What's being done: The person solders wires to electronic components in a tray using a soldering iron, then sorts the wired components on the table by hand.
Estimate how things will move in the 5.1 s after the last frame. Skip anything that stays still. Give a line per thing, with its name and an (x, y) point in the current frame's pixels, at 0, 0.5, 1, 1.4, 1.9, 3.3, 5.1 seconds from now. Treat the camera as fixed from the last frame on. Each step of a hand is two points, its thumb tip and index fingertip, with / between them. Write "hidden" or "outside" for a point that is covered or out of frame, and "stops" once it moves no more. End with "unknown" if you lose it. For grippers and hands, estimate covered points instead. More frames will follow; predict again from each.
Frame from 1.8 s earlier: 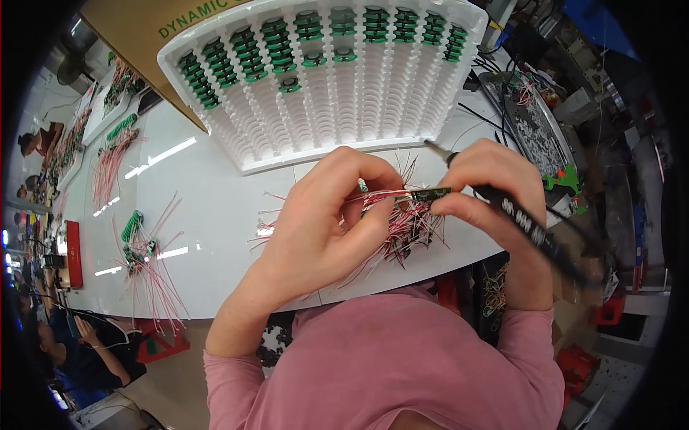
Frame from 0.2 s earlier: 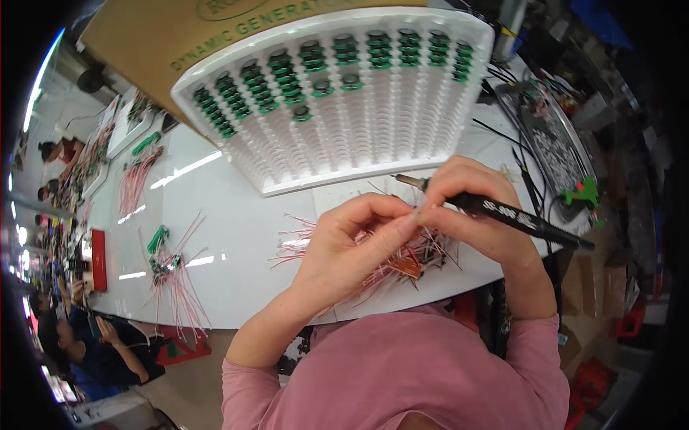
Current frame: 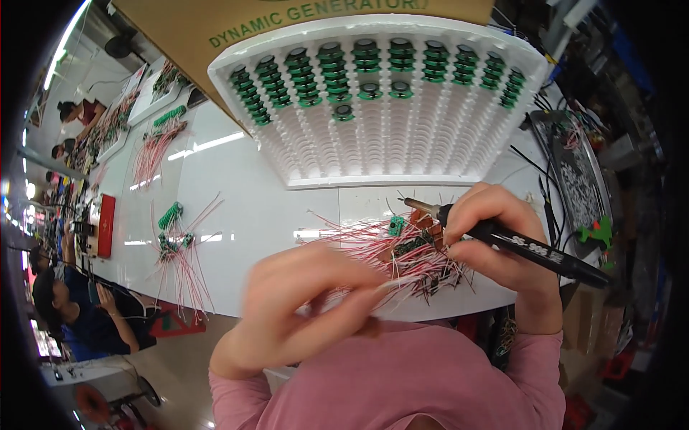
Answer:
black soldering iron: (501, 239) (394, 94) (357, 80) (356, 79) (358, 78) hidden hidden
small circuit board with red and white wires: (368, 325) (335, 159) (335, 147) (338, 152) (335, 154) hidden (337, 160)
left hand: (370, 286)/(373, 271) (313, 133)/(320, 134) (311, 122)/(321, 126) stops
right hand: (452, 250)/(459, 230) (410, 91)/(416, 83) (369, 68)/(377, 67) (364, 64)/(372, 65) (366, 63)/(372, 63) unknown

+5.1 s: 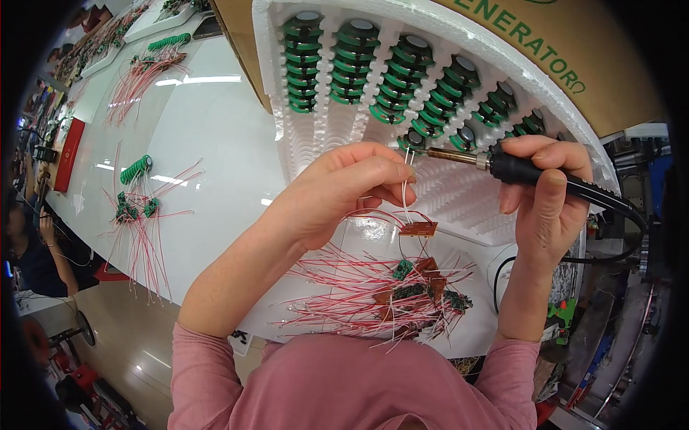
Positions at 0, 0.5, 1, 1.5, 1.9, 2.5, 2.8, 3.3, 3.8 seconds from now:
black soldering iron: hidden hidden (523, 167) (530, 169) (541, 175) (524, 180) (518, 166) stops

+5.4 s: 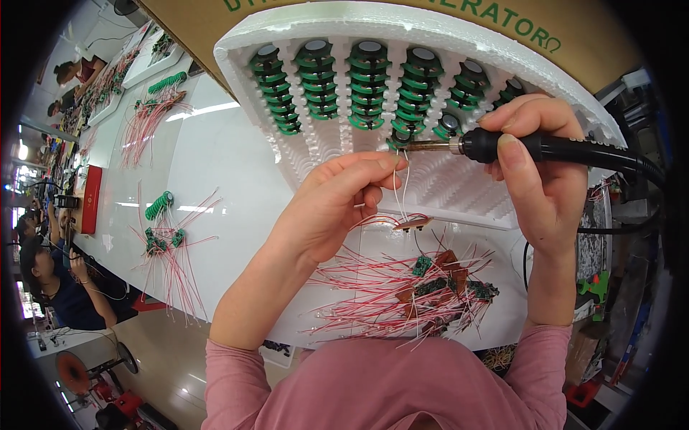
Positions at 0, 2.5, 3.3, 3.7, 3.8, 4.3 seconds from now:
black soldering iron: (497, 146) (517, 167) stops
small circuit board with red and white wires: hidden (421, 240) (430, 240) (436, 238) (437, 237) (430, 240)
right hand: (506, 140)/(512, 125) (525, 161)/(533, 147) (527, 165)/(535, 151) unknown

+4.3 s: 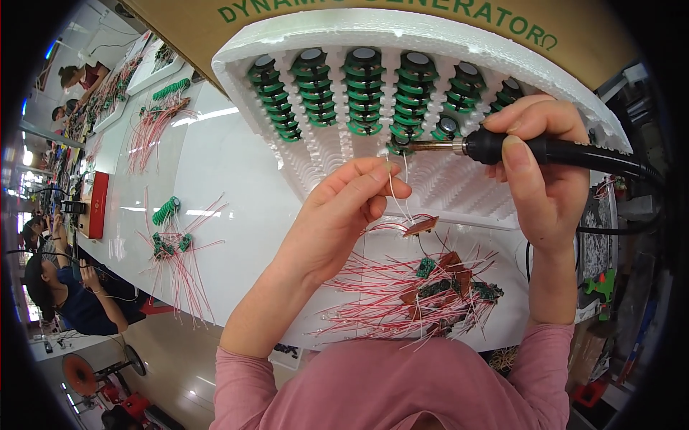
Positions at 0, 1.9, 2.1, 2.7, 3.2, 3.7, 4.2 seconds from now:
black soldering iron: (501, 148) (505, 153) (501, 153) (512, 156) (505, 156) (505, 158) (516, 159)
small circuit board with red and white wires: (421, 226) (401, 218) stops
right hand: (511, 142)/(520, 129) (511, 147)/(520, 134) (508, 148)/(517, 135) (512, 153)/(527, 133) (511, 151)/(520, 138) (511, 150)/(519, 140) (518, 158)/(530, 139)

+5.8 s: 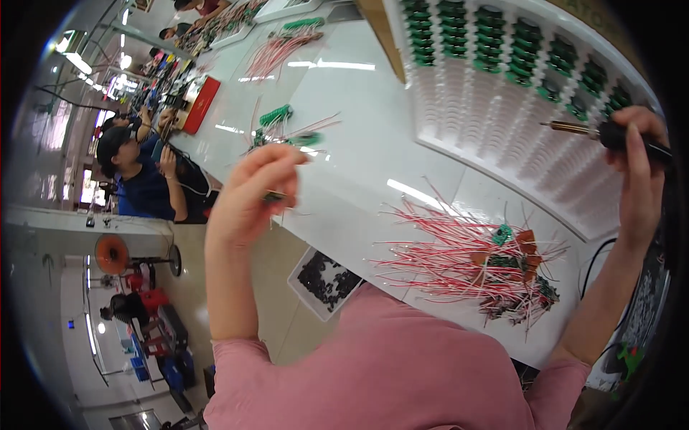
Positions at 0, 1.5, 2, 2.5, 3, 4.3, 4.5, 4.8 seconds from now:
black soldering iron: (619, 137) (627, 290) (572, 297) (597, 271) (589, 306) (524, 307) (520, 299) (576, 299)
small circuit board with red and white wires: (273, 198) (291, 134) stops
small circuit board with red and white wires: hidden (471, 223) (496, 276) (526, 246) (523, 252) (493, 268) (486, 261) (505, 266)
left hand: (294, 157)/(310, 161) (468, 237)/(471, 214) (474, 289)/(494, 236) (459, 256)/(466, 197) (484, 251)/(494, 230) (497, 244)/(503, 246) (491, 238)/(498, 232) (499, 242)/(504, 229)
right hand: (630, 128)/(625, 125) (633, 307)/(639, 279) (511, 293)/(524, 262) (538, 261)/(548, 242) (538, 270)/(551, 252) (514, 290)/(508, 274) (512, 283)/(506, 270) (533, 269)/(552, 248)

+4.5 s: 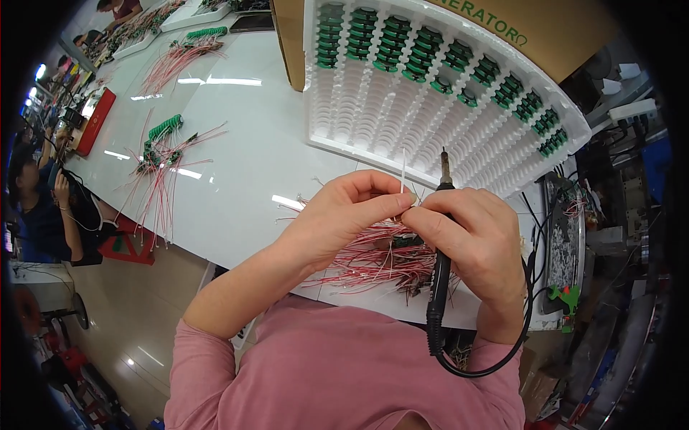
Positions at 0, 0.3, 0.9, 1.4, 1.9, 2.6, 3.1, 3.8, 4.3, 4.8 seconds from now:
black soldering iron: (444, 242) (496, 226) (526, 218) (531, 200) (552, 168) (556, 117) (552, 111) stops
small circuit board with red and white wires: (403, 218) (420, 220) (453, 227) (457, 217) (421, 192) (455, 143) (460, 141) stops
left hand: (403, 198)/(407, 194) (411, 199)/(413, 190) (449, 199)/(449, 189) (455, 183)/(455, 179) (440, 157)/(438, 158) (460, 103)/(460, 112) stops
right hand: (431, 232)/(424, 219) (448, 213)/(462, 190) (472, 192)/(476, 179) (478, 179)/(482, 170) (529, 177)/(537, 153) (576, 120)/(570, 107) (565, 110)/(563, 101) (560, 109)/(559, 100) stops

